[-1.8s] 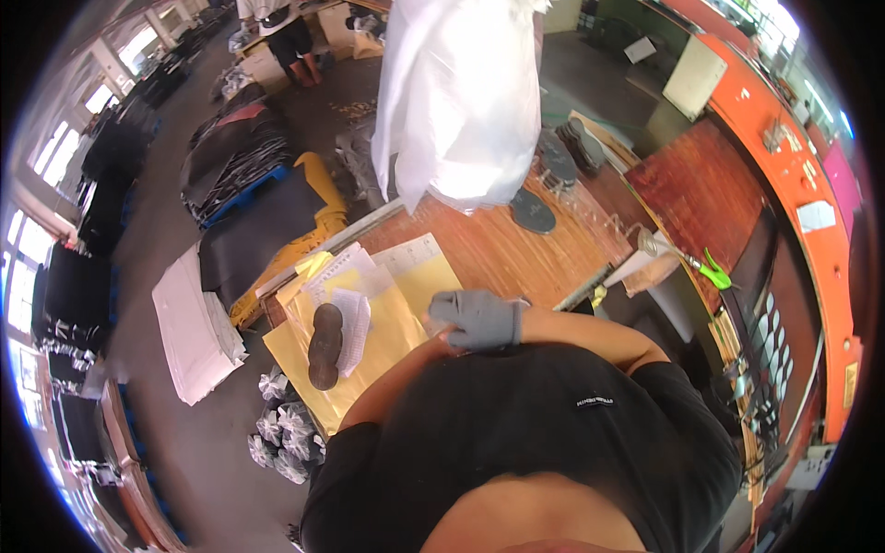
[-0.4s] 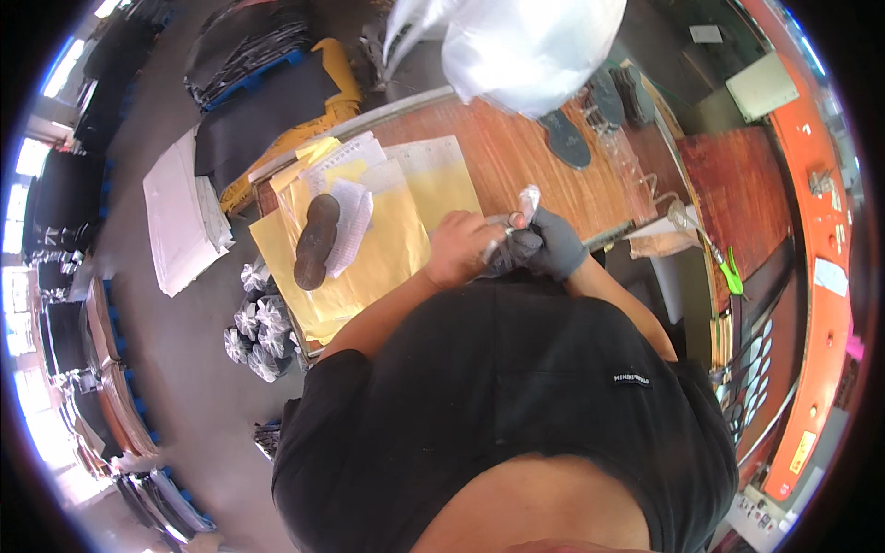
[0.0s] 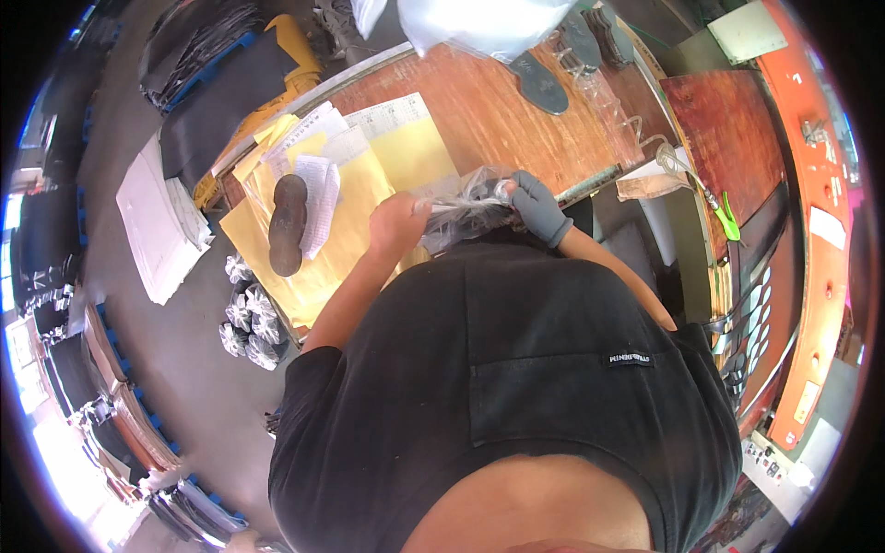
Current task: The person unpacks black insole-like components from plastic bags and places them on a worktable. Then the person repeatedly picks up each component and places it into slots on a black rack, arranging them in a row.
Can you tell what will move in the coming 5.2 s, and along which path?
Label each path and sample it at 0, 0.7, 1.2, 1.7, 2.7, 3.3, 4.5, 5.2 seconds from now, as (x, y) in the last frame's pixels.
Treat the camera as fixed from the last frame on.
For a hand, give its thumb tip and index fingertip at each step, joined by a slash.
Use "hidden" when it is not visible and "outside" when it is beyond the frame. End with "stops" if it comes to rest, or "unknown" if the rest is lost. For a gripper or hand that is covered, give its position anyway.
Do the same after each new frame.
clear plastic bag of black insoles: (467, 210) (478, 208) (494, 202) (414, 122) (380, 94) stops
left hand: (427, 207)/(419, 213) (497, 202)/(486, 199) (487, 178)/(479, 194) (383, 73)/(395, 96) (367, 105)/(337, 82) (388, 250)/(387, 242) (368, 223)/(366, 201) (360, 226)/(330, 220)
right hand: (505, 190)/(502, 194) (511, 203)/(506, 199) (535, 185)/(534, 169) (539, 169)/(541, 159) (517, 217)/(518, 209) (445, 198)/(438, 185) (388, 218)/(390, 222) (393, 219)/(386, 213)

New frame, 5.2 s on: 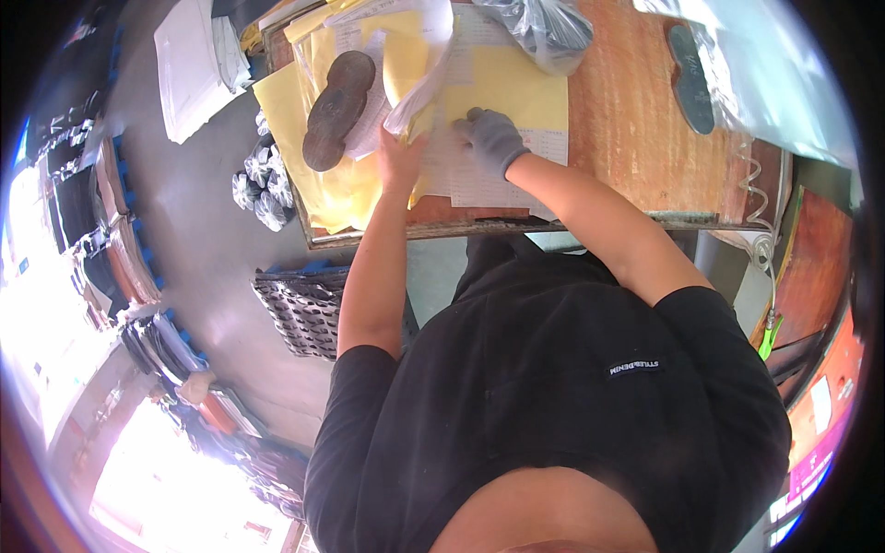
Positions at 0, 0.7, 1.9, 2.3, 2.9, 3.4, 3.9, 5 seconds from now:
small white paper label: hidden hidden hidden hidden hidden (591, 143) hidden (568, 33)
left hand: (427, 137)/(393, 116) (433, 136)/(398, 115) (433, 139)/(400, 115) (436, 137)/(402, 113) (463, 143)/(436, 108) (526, 188)/(526, 158) (545, 66)/(559, 52) (469, 167)/(460, 136)
right hand: (468, 142)/(462, 132) (467, 138)/(457, 130) (456, 134)/(459, 127) (460, 134)/(460, 126) (494, 196)/(494, 194) (605, 121)/(612, 116) (564, 22)/(548, 1) (615, 223)/(620, 214)

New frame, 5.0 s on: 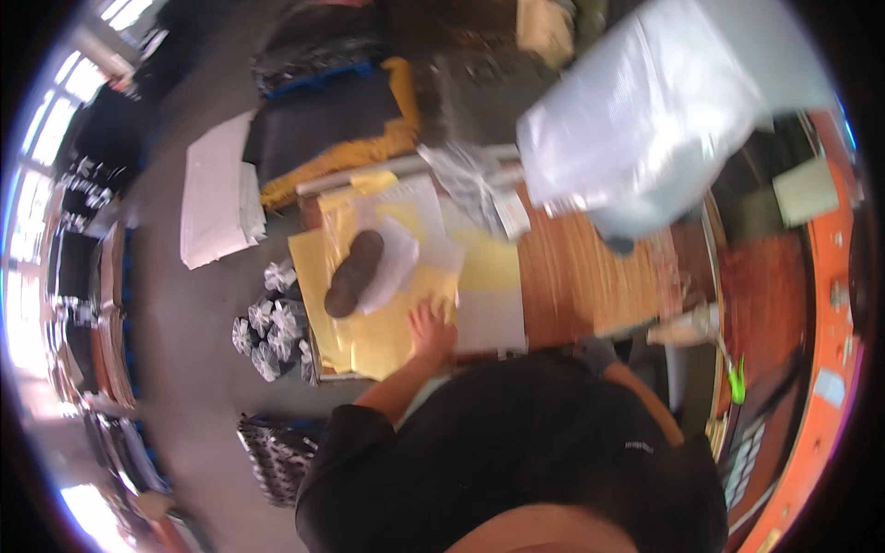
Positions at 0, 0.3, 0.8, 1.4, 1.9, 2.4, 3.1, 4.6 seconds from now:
small white paper label: (512, 214) (512, 214) (512, 214) (501, 211) (486, 198) hidden hidden hidden
green air blow gun: (737, 380) (737, 380) (737, 380) (737, 380) (737, 380) (737, 380) (737, 380) (590, 204)
left hand: (451, 325)/(444, 301) (445, 340)/(443, 321) (519, 315)/(526, 310) (500, 217)/(504, 196) (483, 229)/(476, 224) (499, 224)/(512, 212) (558, 397)/(569, 392) (623, 205)/(615, 197)
right hand: (571, 352)/(574, 344) (567, 374)/(570, 363) (558, 437)/(564, 433) (567, 437)/(568, 432) (562, 430)/(562, 428) (562, 431)/(563, 427) (570, 445)/(570, 442) (622, 514)/(621, 512)

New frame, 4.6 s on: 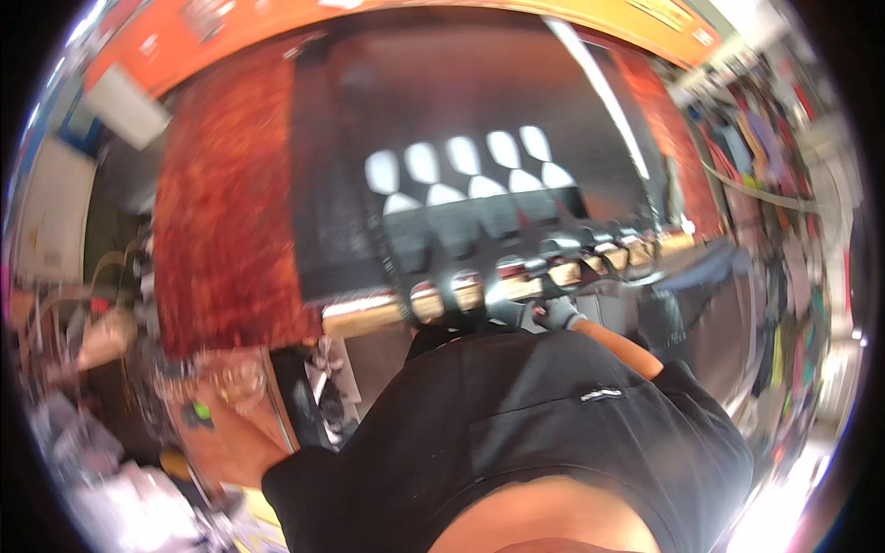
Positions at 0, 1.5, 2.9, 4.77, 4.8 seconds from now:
green air blow gun: (202, 411) (231, 449) stops
black sheet with sole-shaped cutouts: (477, 159) (493, 158) (471, 147) (494, 137) (494, 137)
grey sole-shaped cutting die: hidden (677, 186) (677, 186) (562, 109) (558, 110)
left hand: (194, 376)/(191, 380) (341, 145)/(348, 155) (331, 75)/(317, 83) (546, 199)/(548, 180) (547, 199)/(549, 180)
right hand: (534, 323)/(537, 313) (623, 175)/(620, 176) (610, 149)/(612, 153) (545, 126)/(553, 103) (544, 127)/(552, 104)

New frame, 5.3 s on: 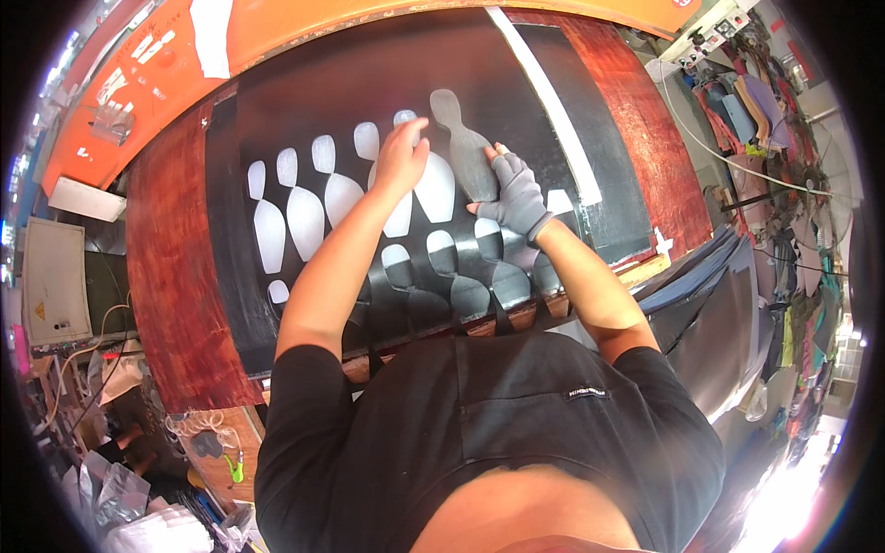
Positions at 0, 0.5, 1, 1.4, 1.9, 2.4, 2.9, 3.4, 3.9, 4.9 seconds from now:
black sheet with sole-shaped cutouts: (408, 180) (408, 180) (408, 180) (408, 180) (408, 180) (420, 171) (427, 209) (473, 246) (462, 220) (498, 347)
red wooden sliding press board: (415, 194) (415, 194) (415, 194) (415, 194) (415, 194) (454, 181) (461, 210) (472, 241) (462, 219) (514, 340)
left hand: (426, 143)/(427, 123) (434, 114)/(433, 95) (425, 111)/(428, 95) (413, 128)/(412, 109) (415, 343)/(413, 330) (415, 333)/(410, 330) (418, 310)/(406, 314) (415, 290)/(405, 292) (415, 268)/(400, 266) (472, 423)/(466, 415)
right hand: (475, 208)/(490, 151) (477, 210)/(489, 158) (474, 211)/(487, 158) (499, 212)/(517, 164) (590, 273)/(596, 269) (590, 260)/(598, 270) (657, 219)/(650, 211) (621, 235)/(619, 229) (607, 212)/(605, 208) (553, 333)/(574, 300)

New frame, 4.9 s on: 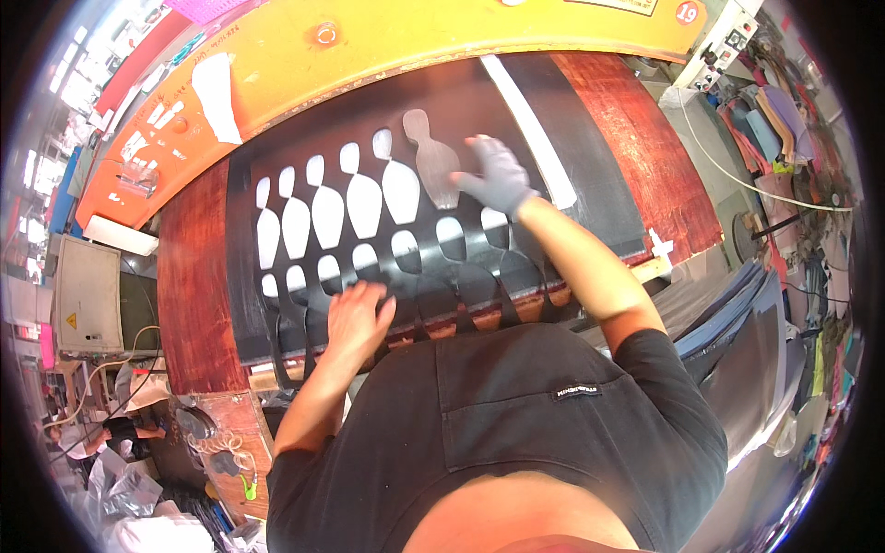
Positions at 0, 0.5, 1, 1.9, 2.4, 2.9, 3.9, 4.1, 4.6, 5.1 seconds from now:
black sheet with sole-shaped cutouts: (394, 187) (394, 187) (394, 187) (403, 162) (402, 250) (477, 377) (459, 425) (457, 443) (475, 464) (475, 464)
grey sole-shaped cutting die: (433, 159) (469, 152) (471, 142) (453, 146) (453, 146) (453, 146) (453, 146) (453, 146) (583, 462) (602, 457)
red wooden sliding press board: (426, 200) (426, 200) (426, 200) (447, 176) (449, 253) (517, 362) (510, 420) (505, 440) (511, 459) (511, 459)
left hand: (393, 309)/(387, 296) (436, 253)/(434, 230) unknown
right hand: (457, 178)/(471, 145) (456, 156)/(463, 132) (465, 165)/(470, 132) (575, 242)/(582, 250) (616, 167)/(610, 166) (586, 366)/(590, 364) (609, 461)/(613, 454) (576, 454)/(592, 425) (574, 471)/(585, 439) (612, 462)/(605, 456)

